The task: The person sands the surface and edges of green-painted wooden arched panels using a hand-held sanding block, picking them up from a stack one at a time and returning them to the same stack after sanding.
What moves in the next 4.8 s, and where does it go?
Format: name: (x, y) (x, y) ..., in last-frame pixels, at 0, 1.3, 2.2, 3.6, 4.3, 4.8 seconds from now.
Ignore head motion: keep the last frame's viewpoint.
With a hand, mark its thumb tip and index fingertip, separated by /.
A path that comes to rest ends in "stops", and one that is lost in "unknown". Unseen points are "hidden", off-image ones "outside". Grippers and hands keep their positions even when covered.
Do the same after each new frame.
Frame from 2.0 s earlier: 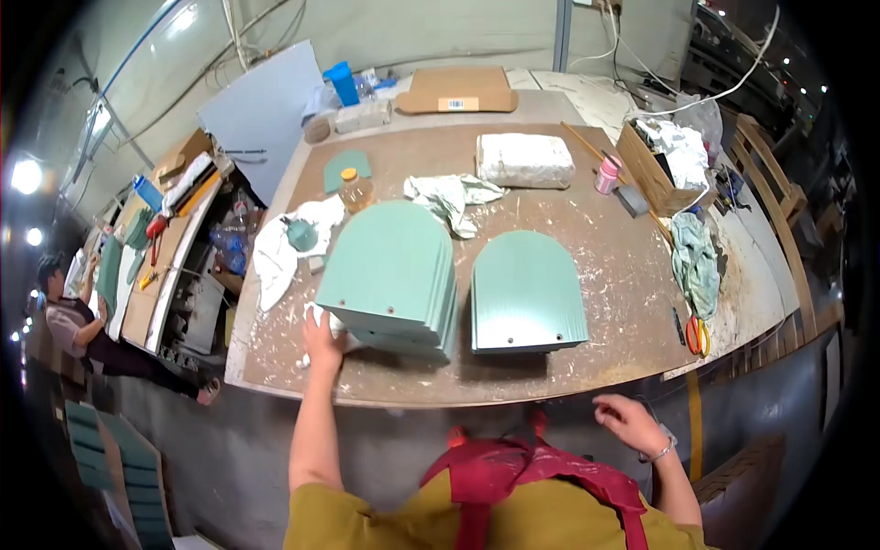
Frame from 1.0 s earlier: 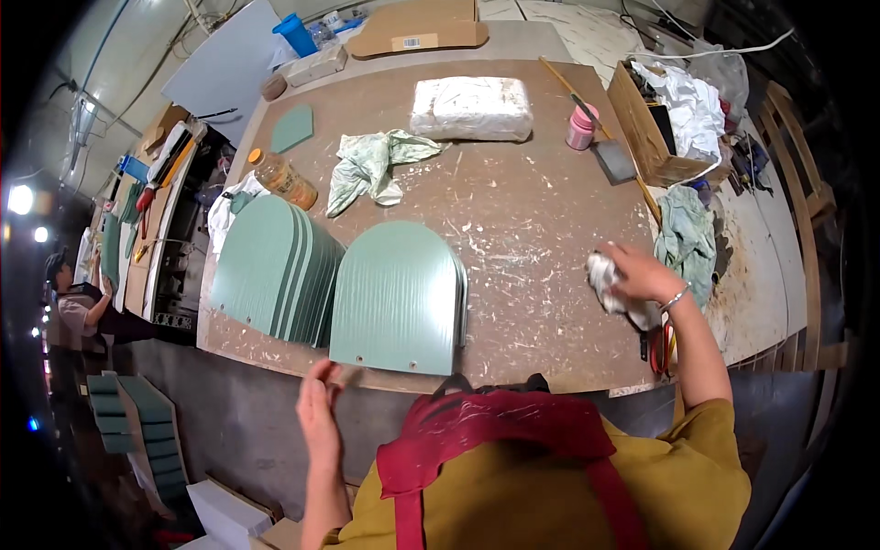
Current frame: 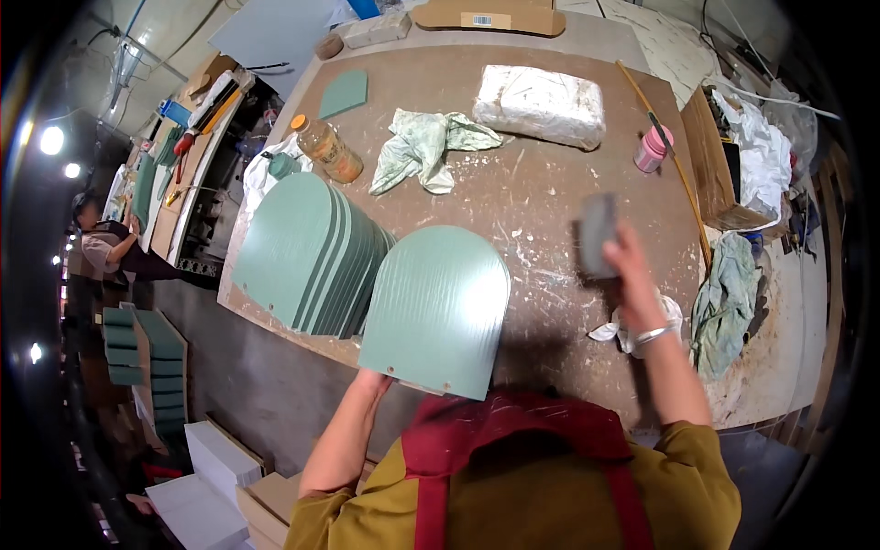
gray sanding block: (598, 235) (560, 267) (412, 280) (561, 187) (531, 399) (650, 288)
green arched wooden panel: (437, 312) (491, 297) (507, 315) (488, 315) (503, 303) (504, 302)
left hand: (396, 321)/(405, 314) (488, 369)/(493, 321) (500, 373)/(518, 338) (442, 343)/(451, 327) (495, 289)/(500, 236) (490, 288)/(497, 236)
right hand: (605, 242)/(605, 218) (546, 284)/(563, 225) (434, 286)/(438, 246) (568, 213)/(582, 161) (529, 419)/(521, 385) (644, 298)/(658, 266)

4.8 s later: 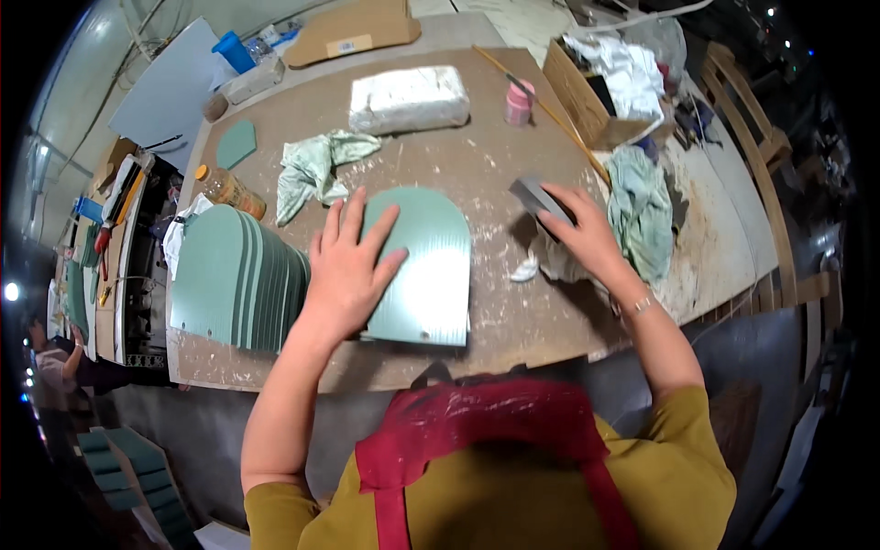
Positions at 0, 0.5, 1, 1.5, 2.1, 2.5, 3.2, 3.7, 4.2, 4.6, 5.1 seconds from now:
gray sanding block: (542, 205) (433, 159) (343, 279) (374, 154) (486, 146) (345, 209) (405, 138) (472, 236) (438, 189) (427, 145) (574, 230)
green arched wooden panel: (413, 265) (411, 268) (409, 307) (417, 267) (365, 245) (392, 268) (394, 254) (386, 257) (387, 256) (380, 262) (481, 159)
left hand: (395, 257)/(386, 210) (468, 355)/(479, 303) (485, 358)/(490, 302) (463, 329)/(468, 277) (312, 267)/(311, 247) (345, 290)/(341, 266) (341, 285)/(340, 267) (336, 275)/(339, 258) (337, 279)/(340, 258) (312, 278)/(317, 259) (457, 145)/(451, 149)
right hand: (544, 220)/(546, 190) (438, 180)/(437, 147) (371, 295)/(339, 268) (392, 173)/(376, 135) (495, 149)/(485, 128) (363, 227)/(357, 198) (415, 155)/(410, 126) (485, 276)/(469, 219) (447, 217)/(440, 171) (429, 157)/(438, 144) (588, 231)/(576, 222)

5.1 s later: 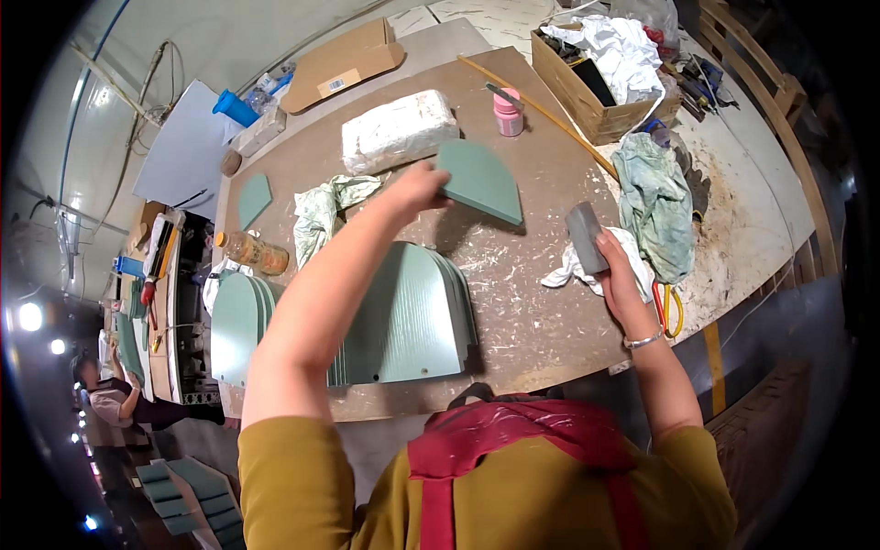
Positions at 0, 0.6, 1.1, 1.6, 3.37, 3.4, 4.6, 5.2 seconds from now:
gray sanding block: (587, 238) (481, 365) (445, 258) (441, 278) (402, 241) (406, 245) (320, 304) (328, 210)
green arched wooden panel: (480, 180) (488, 197) stops
left hand: (451, 171)/(449, 174) (400, 291)/(382, 251) (402, 283)/(391, 247) (397, 279)/(389, 242) (469, 351)/(453, 314) (468, 350)/(452, 314) (481, 353)/(467, 311) (469, 352)/(460, 315)
right hand: (601, 238)/(589, 228) (502, 398)/(466, 366) (450, 291)/(439, 241) (448, 317)/(432, 265) (396, 246)/(402, 215) (397, 250)/(403, 218) (341, 323)/(330, 308) (353, 231)/(334, 209)

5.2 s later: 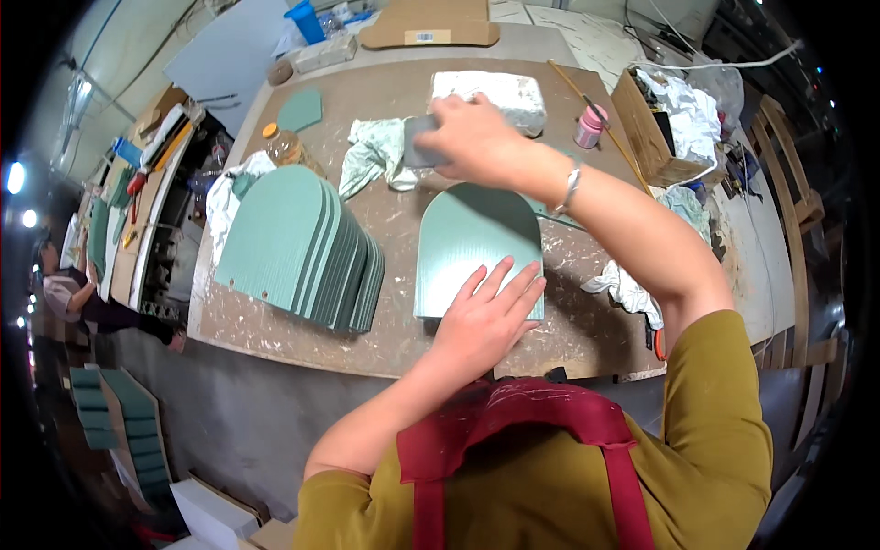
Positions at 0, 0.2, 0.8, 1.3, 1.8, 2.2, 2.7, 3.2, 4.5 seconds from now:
gray sanding block: (425, 140) (547, 123) (527, 230) (590, 236) (557, 252) (560, 172) (413, 261) (435, 304) (658, 288)
green arched wooden panel: (478, 252) (478, 252) (441, 240) (473, 256) (468, 257) (473, 255) (489, 246) (497, 246) (584, 158)
left hand: (529, 323)/(538, 283) (460, 320)/(439, 275) (386, 263)/(386, 233) (524, 336)/(537, 288) (495, 274)/(498, 228) (496, 274)/(498, 231) (533, 343)/(528, 283) (544, 345)/(551, 301) (592, 167)/(590, 151)
right hand: (443, 170)/(430, 142) (551, 132)/(547, 108) (557, 231)/(517, 212) (605, 243)/(588, 221) (546, 286)/(557, 235) (560, 185)/(561, 161) (426, 287)/(410, 255) (462, 330)/(423, 303) (656, 306)/(662, 275)

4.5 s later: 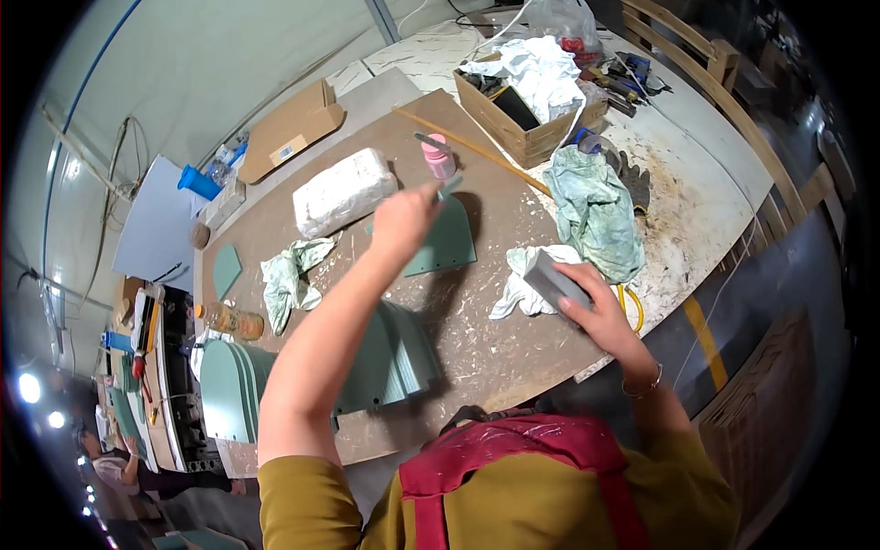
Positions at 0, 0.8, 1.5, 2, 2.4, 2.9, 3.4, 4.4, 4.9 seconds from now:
gray sanding block: (557, 283) (421, 386) (406, 393) (409, 296) (357, 279) (338, 277) (321, 319) (304, 349) (475, 277)
green arched wooden panel: (435, 197) (437, 235) stops
green arched wooden panel: (369, 360) (369, 360) (360, 354) (350, 358) (359, 354) (369, 355) stops
left hand: (440, 205)/(432, 190) (351, 296)/(347, 294) (347, 292)/(346, 298) (420, 405)/(394, 357) (428, 398)/(407, 353) (433, 394)/(414, 351) (434, 392)/(412, 349) (438, 389)/(418, 349) (420, 407)/(379, 353)
right hand: (562, 303)/(557, 267) (440, 409)/(402, 377) (417, 408)/(383, 379) (416, 319)/(406, 277) (358, 294)/(357, 264) (340, 288)/(345, 261) (318, 319)/(323, 296) (326, 362)/(314, 346) (471, 286)/(477, 253)

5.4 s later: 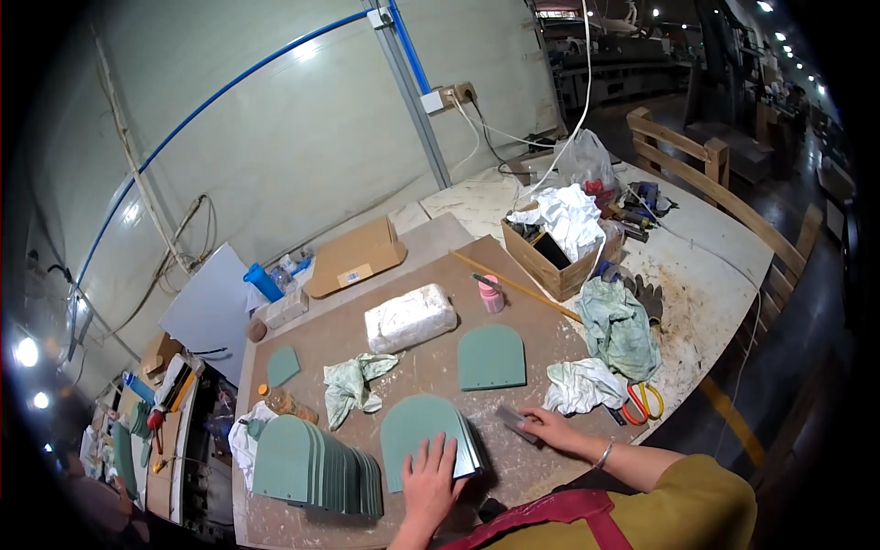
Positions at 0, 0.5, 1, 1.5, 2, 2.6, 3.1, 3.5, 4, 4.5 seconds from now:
gray sanding block: (518, 423) (528, 412) (518, 413) (506, 399) (492, 422) (519, 401) (508, 405) (476, 426) (439, 376) (415, 372)
green arched wooden panel: (422, 441) (384, 413) (404, 443) (416, 434) (424, 430) (432, 427) (434, 428) (429, 429) (433, 425) (426, 425)
left hand: (465, 480)/(452, 442) (384, 436)/(372, 416) (371, 462)/(360, 452) (458, 481)/(434, 439) (431, 425)/(422, 400) (436, 425)/(423, 399) (435, 426)/(419, 400) (436, 425)/(420, 400) (443, 424)/(425, 399) (500, 447)/(473, 409)
right hand: (517, 426)/(518, 412) (529, 409)/(526, 408) (520, 412)/(517, 405) (513, 395)/(504, 386) (505, 443)/(483, 417) (523, 399)/(515, 391) (511, 432)/(509, 388) (481, 448)/(466, 409) (439, 386)/(441, 360) (412, 375)/(420, 364)

